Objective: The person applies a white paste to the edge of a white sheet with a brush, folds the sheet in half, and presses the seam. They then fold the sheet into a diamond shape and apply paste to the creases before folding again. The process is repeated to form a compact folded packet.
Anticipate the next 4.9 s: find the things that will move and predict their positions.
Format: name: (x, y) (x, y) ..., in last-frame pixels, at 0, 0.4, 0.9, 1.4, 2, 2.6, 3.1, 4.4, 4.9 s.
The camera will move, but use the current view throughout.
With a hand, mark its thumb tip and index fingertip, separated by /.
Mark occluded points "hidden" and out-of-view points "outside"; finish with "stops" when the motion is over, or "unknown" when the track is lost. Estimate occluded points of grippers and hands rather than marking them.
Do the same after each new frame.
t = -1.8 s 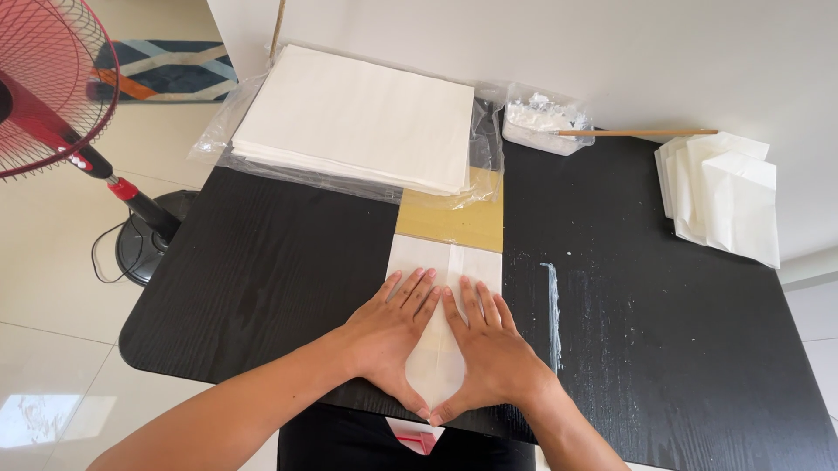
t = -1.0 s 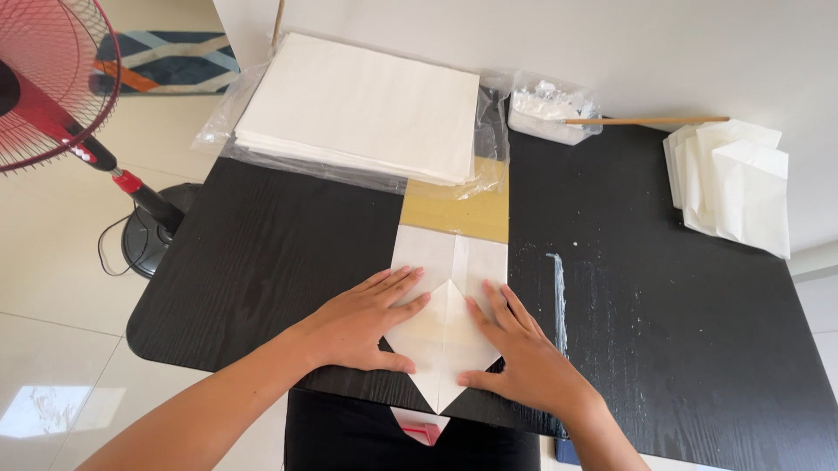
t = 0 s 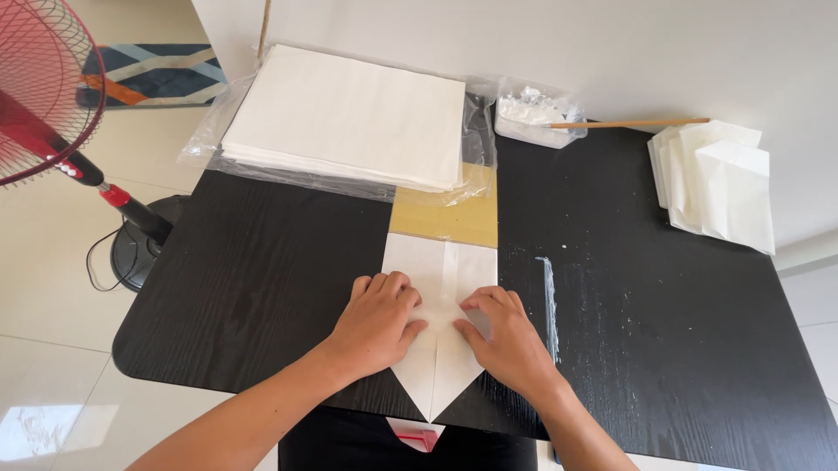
folded white paper sheet: (439, 321) (438, 319) (435, 322) (434, 332) (436, 347) (436, 349) (435, 352) (443, 327) (441, 304)
wooden-handled paste brush: (625, 123) (625, 123) (625, 123) (625, 123) (625, 123) (625, 123) (625, 123) (625, 123) (633, 99)
yellow cardboard template: (445, 208) (445, 208) (445, 208) (441, 222) (444, 232) (444, 233) (445, 235) (443, 219) (443, 219)
left hand: (423, 323)/(414, 306) (420, 320)/(414, 326) (415, 353)/(426, 341) (416, 443)/(434, 367) (410, 427)/(401, 427) (406, 427)/(421, 411) (414, 430)/(427, 407) (440, 364)/(424, 313) (436, 351)/(423, 316)
right hand: (458, 323)/(460, 311) (462, 334)/(458, 335) (451, 356)/(439, 346) (429, 462)/(429, 371) (448, 441)/(443, 427) (448, 440)/(442, 428) (448, 426)/(448, 415) (584, 190)/(579, 183) (621, 95)/(615, 104)

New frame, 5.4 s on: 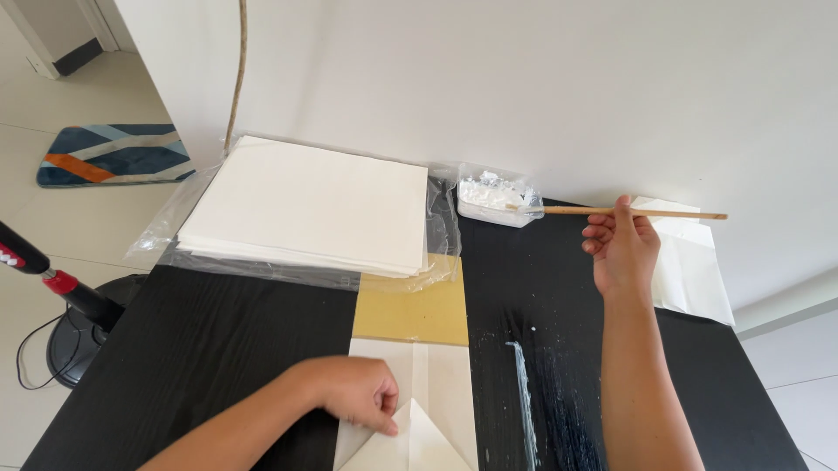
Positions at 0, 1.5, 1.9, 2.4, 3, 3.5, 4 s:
wooden-handled paste brush: (618, 212) (522, 345) (515, 351) (518, 349) (537, 343) (536, 343) (521, 358)
left hand: (392, 433)/(380, 423) (391, 413)/(381, 426) (389, 412)/(380, 424) (391, 412)/(377, 424) (390, 410)/(376, 424) (388, 419)/(375, 425) (383, 427)/(371, 427)
right hand: (625, 196)/(612, 215) (500, 368)/(492, 366) (492, 375)/(487, 378) (495, 374)/(492, 372) (513, 365)/(512, 361) (513, 364)/(507, 352) (495, 382)/(482, 366)

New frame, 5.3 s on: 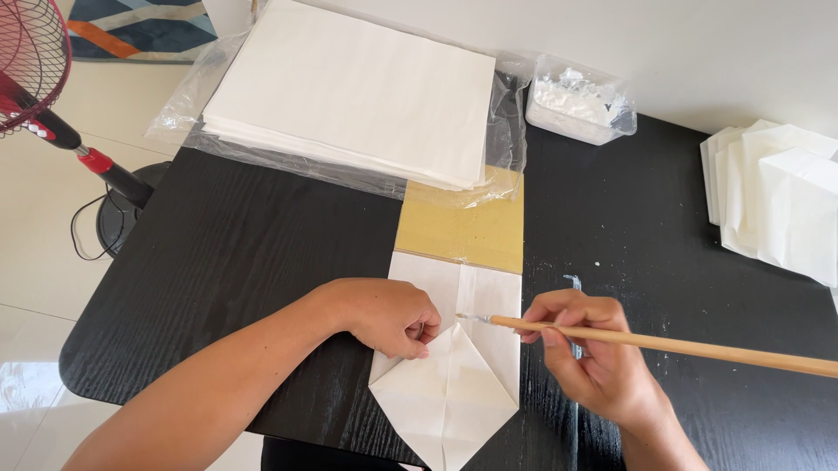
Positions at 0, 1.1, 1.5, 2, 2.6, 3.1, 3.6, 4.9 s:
wooden-handled paste brush: (648, 341) (655, 317) (613, 286) (617, 300) (626, 303) (619, 299) (643, 310) (597, 312)
right hand: (551, 332)/(570, 323) (550, 335)/(563, 324) (527, 335)/(540, 319) (525, 338)/(537, 324) (534, 341)/(544, 325) (524, 344)/(537, 336) (530, 331)/(540, 328) (505, 340)/(515, 323)

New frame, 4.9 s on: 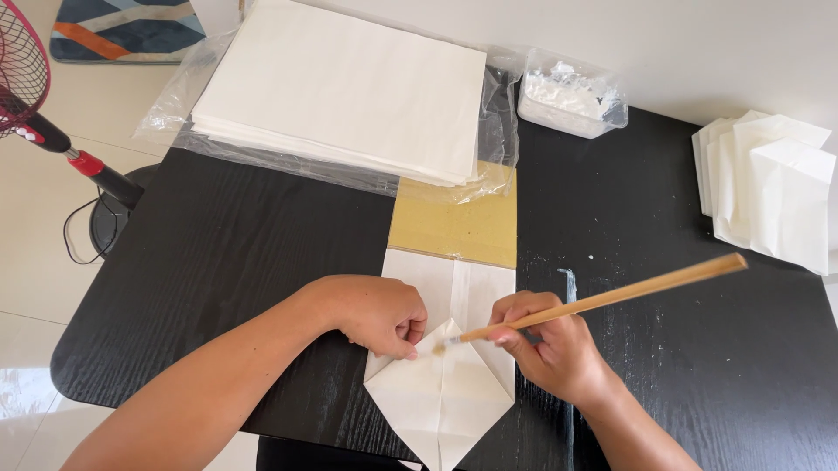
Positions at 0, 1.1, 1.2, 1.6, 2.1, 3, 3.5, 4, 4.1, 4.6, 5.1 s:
folded white paper sheet: (444, 349) (443, 349) (443, 348) (443, 347) (443, 346) (446, 321) (444, 343) (445, 354) stops
wooden-handled paste brush: (589, 304) (586, 306) (580, 303) (601, 303) (662, 273) (698, 66) (763, 84) (588, 251) (572, 263) (581, 268) (607, 281)
left hand: (411, 354)/(400, 351) (391, 367)/(387, 361) (390, 367)/(387, 361) (391, 368)/(387, 362) (395, 368)/(386, 362) (386, 349)/(384, 355) (395, 367)/(383, 361) stops
right hand: (498, 334)/(508, 316) (507, 334)/(514, 315) (505, 331)/(513, 315) (519, 327)/(531, 314) (598, 286)/(618, 270) (646, 72)/(652, 75) (717, 65)/(713, 88) (538, 288)/(535, 266) (519, 306)/(513, 283) (511, 307)/(499, 272) (514, 315)/(507, 288)

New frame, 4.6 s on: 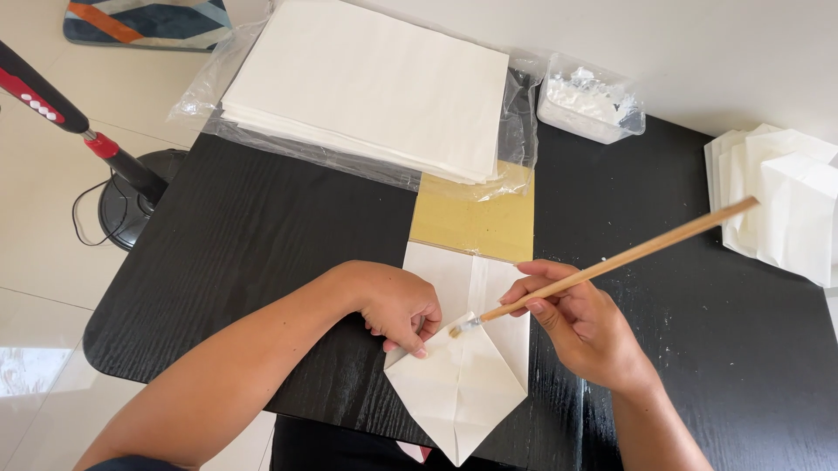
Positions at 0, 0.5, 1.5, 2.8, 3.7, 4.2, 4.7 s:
wooden-handled paste brush: (602, 267) (629, 279) (627, 288) (613, 288) (626, 304) (621, 305) (644, 300)
right hand: (532, 301)/(521, 268) (537, 309)/(530, 283) (538, 310)/(533, 299) (532, 321)/(528, 315) (536, 331)/(539, 323) (532, 336)/(529, 331) (547, 325)/(546, 321)

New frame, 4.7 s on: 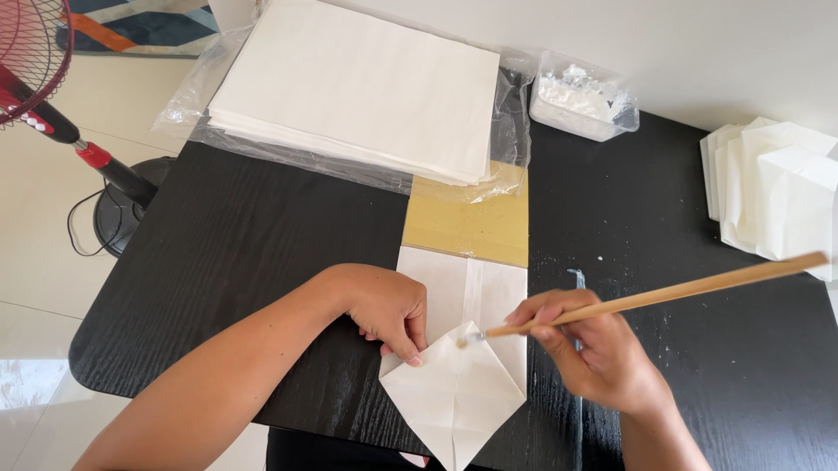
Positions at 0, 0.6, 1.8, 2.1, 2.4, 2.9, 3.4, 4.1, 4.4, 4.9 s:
wooden-handled paste brush: (639, 301) (662, 298) (654, 295) (657, 296) (669, 294) (684, 291) (665, 303) (657, 312) (623, 310) (630, 310)
right hand: (541, 329)/(540, 325) (578, 316)/(581, 306) (570, 333)/(565, 333) (570, 332)/(567, 332) (577, 332)/(575, 332) (580, 333)/(580, 330) (560, 340)/(560, 335) (554, 319)/(558, 307) (530, 337)/(527, 335) (531, 329)/(533, 320)

